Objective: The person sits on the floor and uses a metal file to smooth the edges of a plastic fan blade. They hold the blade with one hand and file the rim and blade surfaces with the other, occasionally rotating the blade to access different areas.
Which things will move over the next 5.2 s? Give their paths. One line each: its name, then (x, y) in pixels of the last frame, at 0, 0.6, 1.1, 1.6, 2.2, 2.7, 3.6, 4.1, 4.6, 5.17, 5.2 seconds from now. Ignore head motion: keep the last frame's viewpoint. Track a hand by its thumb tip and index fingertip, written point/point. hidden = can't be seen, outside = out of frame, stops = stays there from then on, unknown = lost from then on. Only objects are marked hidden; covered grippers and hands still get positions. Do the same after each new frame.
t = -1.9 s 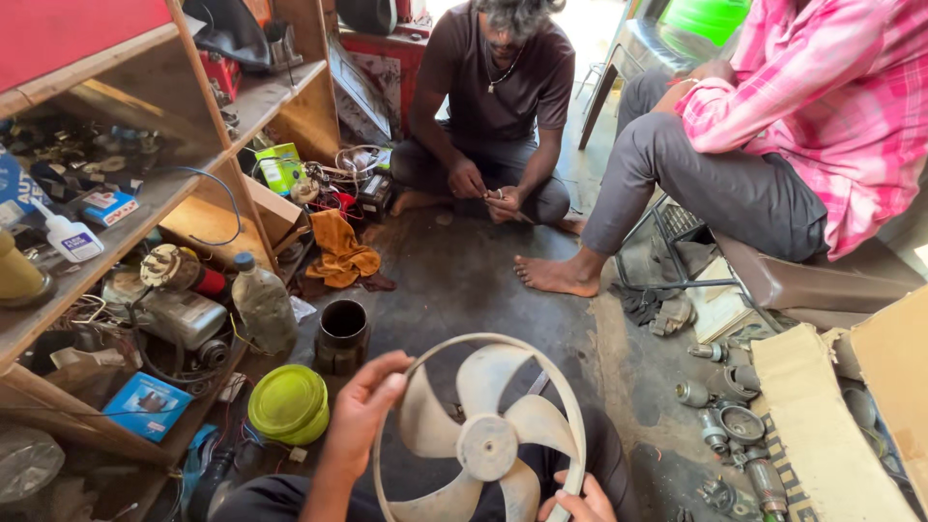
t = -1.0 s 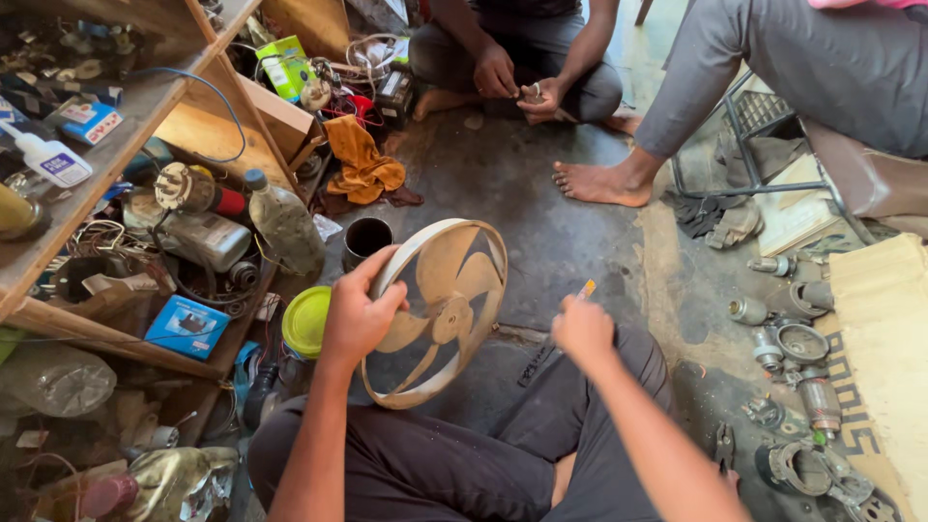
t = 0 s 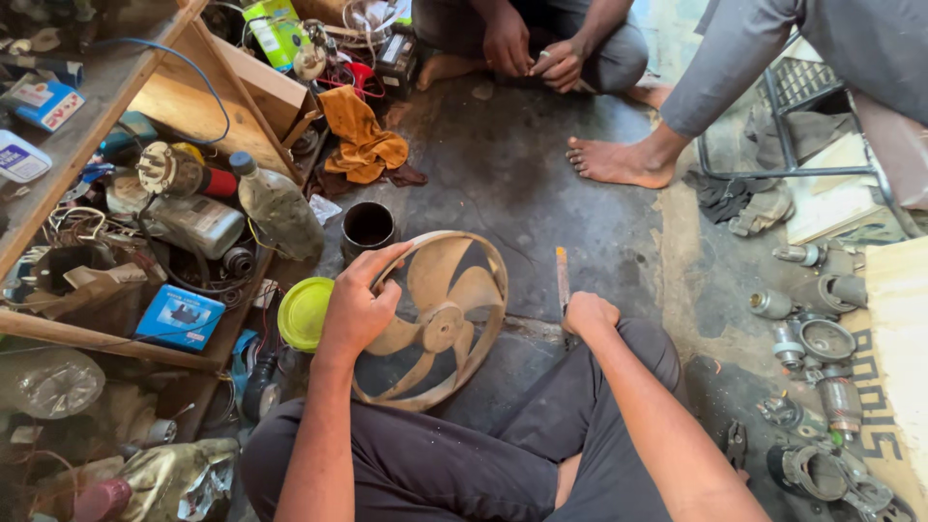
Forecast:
plastic fan blade with outer ring: (438, 325) (434, 336) (431, 356) (473, 351) (475, 352) (478, 353) (480, 347) (467, 348) stops
thin flat metal file with yellow tip: (564, 297) (551, 300) (511, 285) (590, 385) (578, 474) outside outside hidden hidden hidden hidden
left hand: (386, 282)/(404, 245) (421, 271)/(388, 264) (417, 274)/(401, 272) (448, 276)/(448, 265) (493, 268)/(455, 274) (493, 269)/(458, 278) (540, 283)/(501, 271) (514, 280)/(469, 274) (512, 270)/(476, 267) (501, 267)/(482, 258) (500, 267)/(482, 258)
right hand: (573, 321)/(577, 311) (556, 313)/(567, 300) (538, 270)/(548, 260) (624, 334)/(625, 306) (638, 418)/(633, 376) (608, 371)/(592, 336) (641, 408)/(630, 362) (623, 396)/(603, 357) (585, 358)/(573, 333) (578, 364)/(565, 332) (577, 364)/(565, 334)

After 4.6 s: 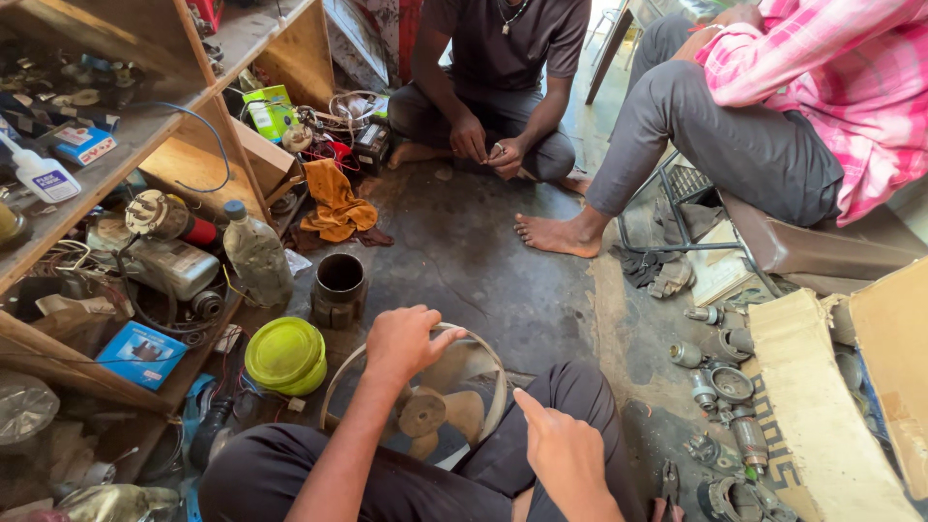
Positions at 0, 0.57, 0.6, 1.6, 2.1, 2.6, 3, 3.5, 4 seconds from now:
plastic fan blade with outer ring: (419, 406) (414, 408) (414, 407) (413, 413) (410, 411) (399, 420) (394, 429) (395, 428) (410, 427)
thin flat metal file with yellow tip: (515, 389) (505, 387) (506, 387) (505, 398) (504, 396) (484, 384) (491, 414) (501, 409) (490, 384)
left hand: (463, 331)/(431, 329) (453, 329)/(436, 322) (453, 328)/(436, 321) (452, 349)/(430, 335) (453, 352)/(419, 332) (440, 360)/(403, 343) (425, 364)/(384, 349) (432, 363)/(394, 347) (460, 366)/(434, 346)
right hand: (529, 417)/(519, 392) (524, 424)/(511, 393) (523, 424)/(512, 394) (521, 439)/(509, 403) (525, 435)/(512, 402) (506, 415)/(488, 385) (530, 477)/(503, 433) (544, 457)/(520, 427) (512, 410)/(493, 386)

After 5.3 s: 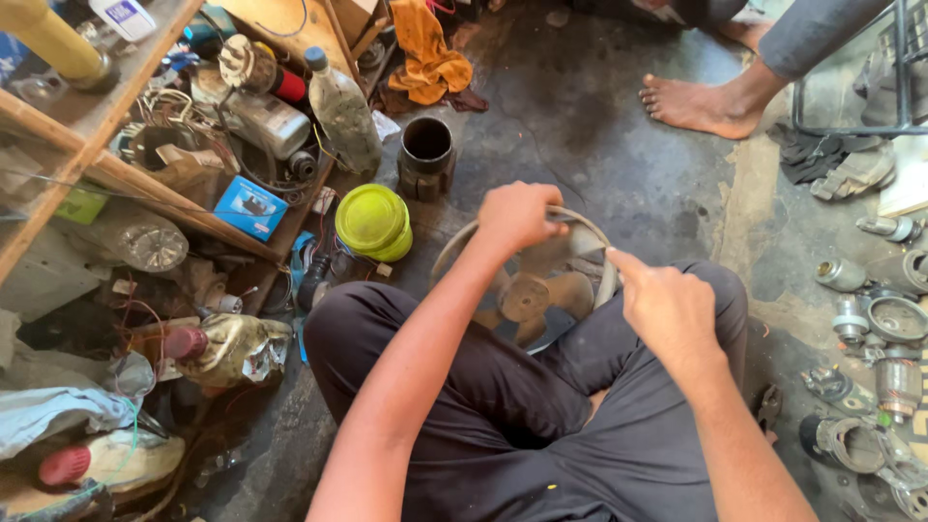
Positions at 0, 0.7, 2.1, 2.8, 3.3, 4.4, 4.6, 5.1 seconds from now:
thin flat metal file with yellow tip: (600, 251) (634, 273) (605, 243) (627, 273) (627, 278) (624, 264) (606, 251) (632, 266)
left hand: (562, 235)/(546, 218) (583, 238)/(554, 212) (586, 244)/(560, 221) (569, 243)/(540, 220) (563, 242)/(533, 217) (579, 247)/(552, 224) (572, 244)/(543, 221) (572, 241)/(544, 218)
right hand: (629, 276)/(616, 255) (672, 323)/(652, 294) (626, 263)/(612, 243) (662, 320)/(643, 292) (664, 325)/(644, 297) (653, 290)/(637, 267) (629, 273)/(618, 254) (672, 311)/(651, 271)

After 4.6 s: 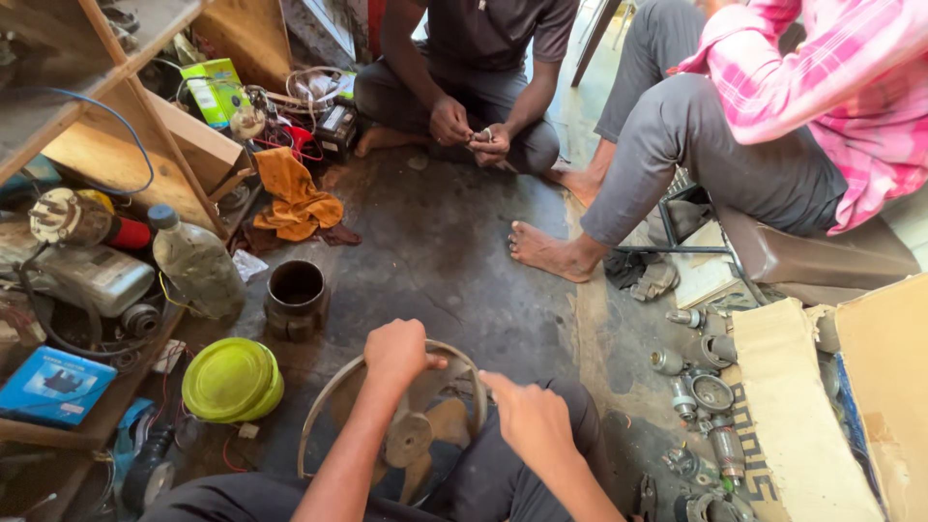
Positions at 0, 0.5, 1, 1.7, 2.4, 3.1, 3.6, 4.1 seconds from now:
thin flat metal file with yellow tip: (476, 374) (499, 388) (494, 383) (479, 369) (486, 387) (487, 382) (491, 384) (497, 395)
right hand: (498, 393)/(486, 375) (540, 427)/(515, 391) (532, 424)/(508, 387) (508, 400)/(489, 372) (525, 427)/(499, 394) (527, 420)/(505, 395) (535, 418)/(513, 394) (544, 434)/(523, 408)

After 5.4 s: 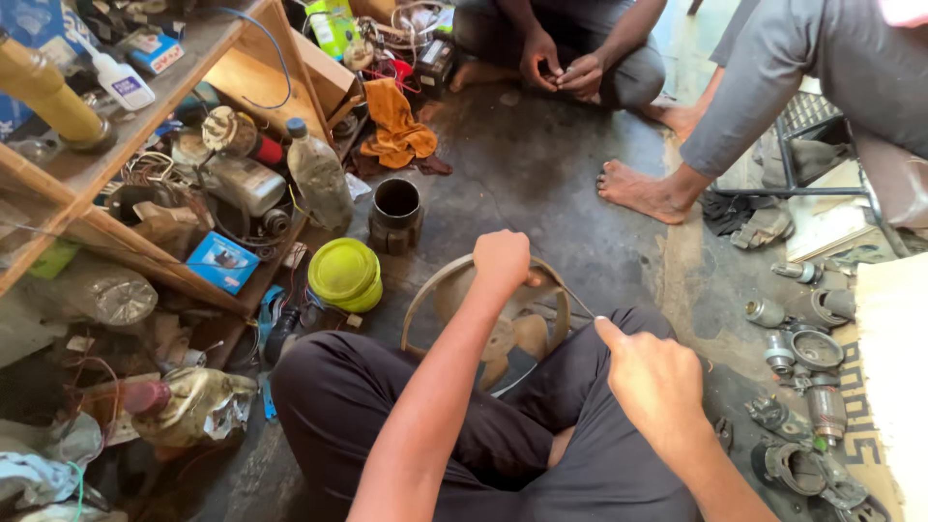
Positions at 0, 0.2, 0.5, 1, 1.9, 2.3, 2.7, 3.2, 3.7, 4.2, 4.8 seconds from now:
thin flat metal file with yellow tip: (583, 306) (584, 284) (580, 311) (583, 304) (584, 292) (581, 306) (570, 294) (577, 290) (571, 287) (563, 282) (562, 293)
left hand: (532, 285)/(515, 259) (529, 282)/(513, 255) (531, 281)/(512, 256) (535, 284)/(520, 259) (535, 282)/(519, 258) (533, 284)/(518, 262) (533, 283)/(520, 263) (544, 270)/(519, 256) (538, 269)/(523, 258) (538, 276)/(520, 260) (536, 280)/(513, 261)
right hand: (624, 350)/(604, 325) (629, 298)/(621, 295) (609, 328)/(595, 312) (610, 335)/(600, 313) (622, 320)/(604, 308) (622, 355)/(604, 314) (598, 316)/(584, 308) (627, 319)/(597, 299) (609, 312)/(599, 307) (599, 306)/(576, 283) (589, 326)/(573, 293)

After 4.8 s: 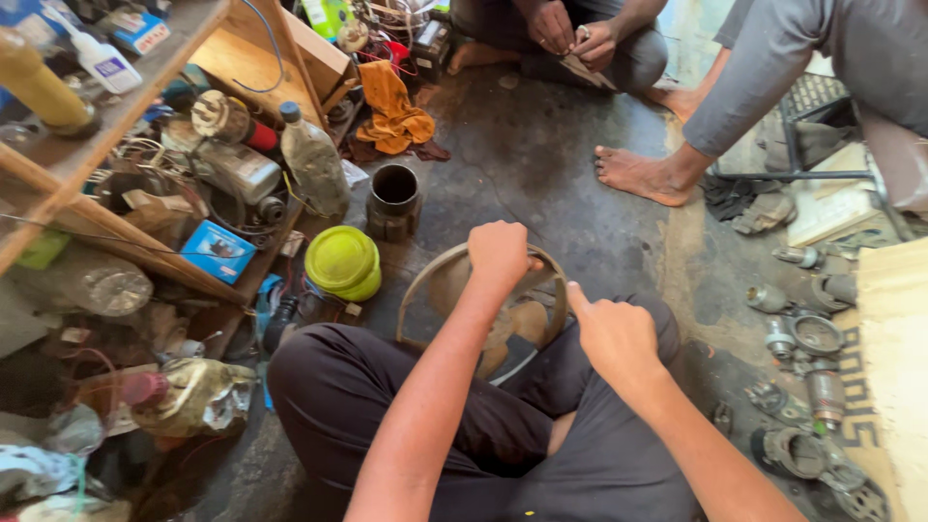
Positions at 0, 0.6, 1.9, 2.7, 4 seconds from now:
plastic fan blade with outer ring: (484, 316) (486, 310) (471, 324) (467, 335) (470, 339)
thin flat metal file with yellow tip: (564, 280) (572, 272) (558, 290) (566, 325) (561, 310)
left hand: (537, 267)/(514, 248) (545, 259)/(538, 249) (521, 278)/(502, 253) (515, 290)/(489, 266) (514, 292)/(486, 265)
right hand: (592, 313)/(575, 280) (588, 296)/(575, 270) (575, 310)/(567, 298) (595, 369)/(582, 340) (586, 333)/(579, 320)

